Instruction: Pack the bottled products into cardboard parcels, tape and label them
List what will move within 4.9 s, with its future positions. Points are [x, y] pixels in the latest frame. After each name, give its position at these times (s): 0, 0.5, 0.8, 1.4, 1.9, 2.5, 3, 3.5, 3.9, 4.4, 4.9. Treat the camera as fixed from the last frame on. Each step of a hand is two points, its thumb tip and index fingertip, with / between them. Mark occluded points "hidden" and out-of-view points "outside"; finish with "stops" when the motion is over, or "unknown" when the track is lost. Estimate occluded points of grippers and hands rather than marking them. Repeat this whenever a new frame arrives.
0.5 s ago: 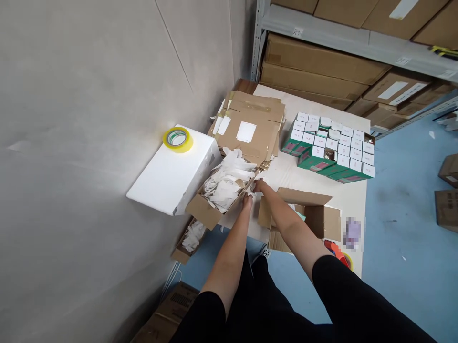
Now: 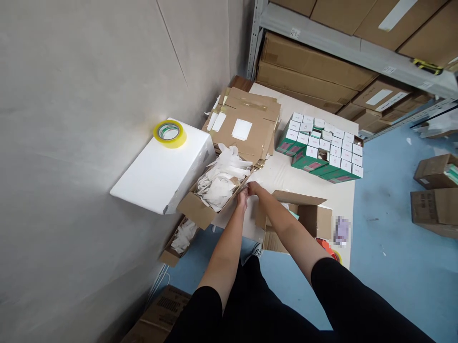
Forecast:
small cardboard parcel box: [295, 222] [295, 222] [295, 222] [295, 222] [295, 225] [291, 221] [288, 215] [287, 218] [285, 214] [293, 217] [293, 217]
bunch of white packing paper: [247, 189] [257, 187] [267, 185] [285, 218] [298, 229] [298, 229] hidden hidden hidden hidden hidden
orange and blue tape dispenser: [328, 251] [328, 251] [328, 251] [328, 251] [328, 251] [328, 251] [328, 251] [328, 251] [328, 251] [332, 245] [336, 239]
left hand: [248, 189]/[251, 188] [238, 200]/[241, 195] [242, 205]/[243, 197] [273, 234]/[273, 215] [275, 230]/[272, 210] [267, 241]/[271, 223] [270, 219]/[267, 202] [280, 215]/[282, 204] [279, 233]/[276, 208] [284, 231]/[285, 211] [283, 230]/[287, 213]

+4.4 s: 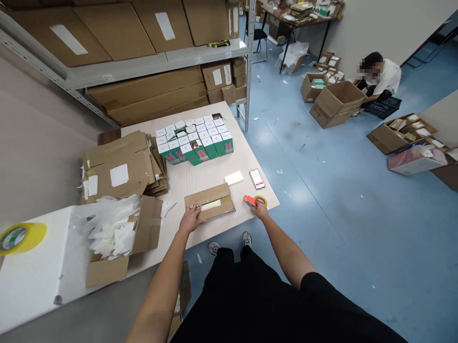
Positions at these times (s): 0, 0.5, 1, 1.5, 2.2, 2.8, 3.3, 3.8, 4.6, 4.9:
orange and blue tape dispenser: [251, 198] [246, 191] [212, 201] [208, 203] [216, 201] [207, 201] [209, 202] [209, 201] [231, 193] [252, 187]
left hand: [207, 220]/[201, 205] [206, 219]/[204, 204] [201, 215]/[200, 202] [201, 195]/[205, 195] [175, 195]/[179, 196] [178, 211]/[179, 213] [189, 208]/[192, 209] [189, 211]/[188, 211] [196, 205]/[198, 205] [195, 205]/[197, 205]

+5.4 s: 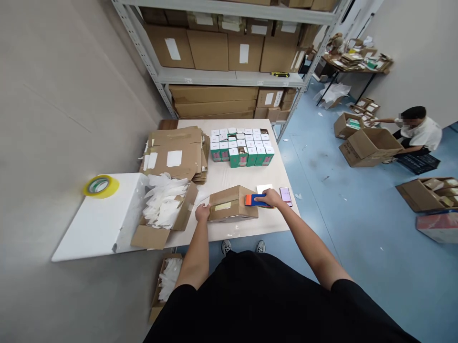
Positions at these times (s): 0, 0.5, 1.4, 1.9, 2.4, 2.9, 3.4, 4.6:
small cardboard parcel box: [233, 204] [219, 205] [261, 203] [255, 202] [237, 200] [231, 201] [248, 202] [235, 201]
orange and blue tape dispenser: [255, 200] [223, 199] [272, 199] [289, 205] [253, 199] [232, 196] [250, 200] [249, 197]
left hand: [210, 203]/[208, 203] [210, 196]/[211, 202] [248, 194]/[250, 201] [243, 193]/[244, 200] [217, 193]/[217, 194] [219, 193]/[218, 192] [235, 199]/[234, 200] [218, 198]/[212, 197]
right hand: [255, 199]/[264, 201] [221, 197]/[231, 195] [271, 199]/[279, 200] [288, 204]/[296, 207] [253, 198]/[260, 201] [231, 196]/[240, 194] [247, 200]/[255, 198] [249, 195]/[257, 195]

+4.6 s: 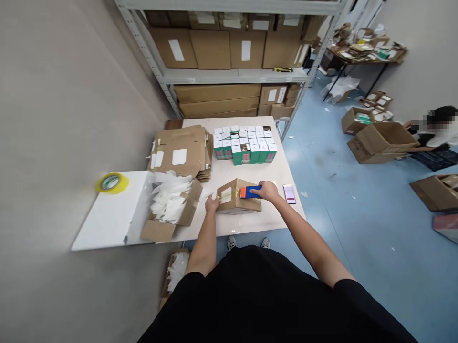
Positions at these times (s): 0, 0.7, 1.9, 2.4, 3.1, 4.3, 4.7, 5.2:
orange and blue tape dispenser: [250, 192] [230, 191] [277, 192] [281, 208] [283, 210] stops
left hand: [221, 194]/[215, 194] [221, 191]/[221, 199] [231, 192]/[233, 195] [230, 192]/[232, 195] [230, 192]/[231, 195] [232, 205]/[228, 193] [232, 201]/[228, 192] [257, 177]/[256, 170]
right hand: [250, 191]/[258, 191] [228, 190]/[235, 185] [277, 192]/[283, 190] [279, 208]/[282, 208] [280, 210]/[281, 207] [257, 190]/[254, 193] [259, 192]/[257, 192] [277, 175]/[275, 171]

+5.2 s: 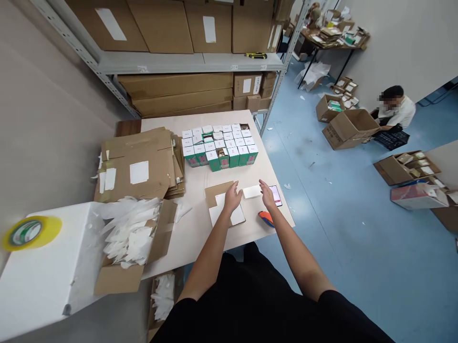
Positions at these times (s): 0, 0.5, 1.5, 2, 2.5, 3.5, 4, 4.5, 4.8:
folded strip of white labels: [252, 191] [252, 191] [258, 191] [262, 188] [256, 193] [256, 194] [258, 192] [254, 195] [254, 195]
single white label: hidden hidden hidden hidden [244, 189] [240, 194] [241, 195] [225, 183] [232, 178]
left hand: [241, 190]/[238, 181] [252, 193]/[245, 191] [253, 191]/[250, 187] [266, 190]/[263, 184] [247, 189]/[244, 188] [237, 193]/[233, 193] [235, 193]/[226, 200] [223, 191]/[218, 192] [235, 188]/[230, 189]
right hand: [262, 185]/[259, 180] [256, 198]/[255, 191] [264, 187]/[263, 186] [268, 182]/[265, 187] [258, 190]/[258, 191] [255, 191]/[255, 190] [253, 187]/[253, 189] [254, 183]/[251, 179] [249, 187]/[247, 185]

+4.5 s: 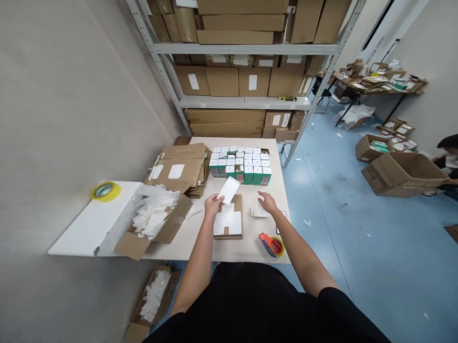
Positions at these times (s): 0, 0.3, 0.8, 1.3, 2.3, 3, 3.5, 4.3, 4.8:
single white label: [229, 190] [235, 186] [239, 183] [238, 184] [240, 196] [240, 188] [230, 202] [103, 260] outside
translucent label backing paper: hidden hidden hidden hidden hidden hidden hidden [169, 236] [93, 330]
left hand: [225, 195]/[222, 196] [234, 195]/[231, 196] [239, 191]/[237, 192] [237, 193]/[235, 193] [242, 196]/[238, 191] [243, 197]/[242, 192] [229, 201]/[231, 206] [84, 282]/[99, 280] outside
right hand: [258, 198]/[256, 194] [248, 198]/[247, 197] [249, 196]/[250, 197] [248, 197]/[249, 198] [245, 197]/[246, 198] [242, 197]/[243, 198] [233, 202]/[237, 204] [163, 241]/[172, 236] [89, 324]/[98, 320]

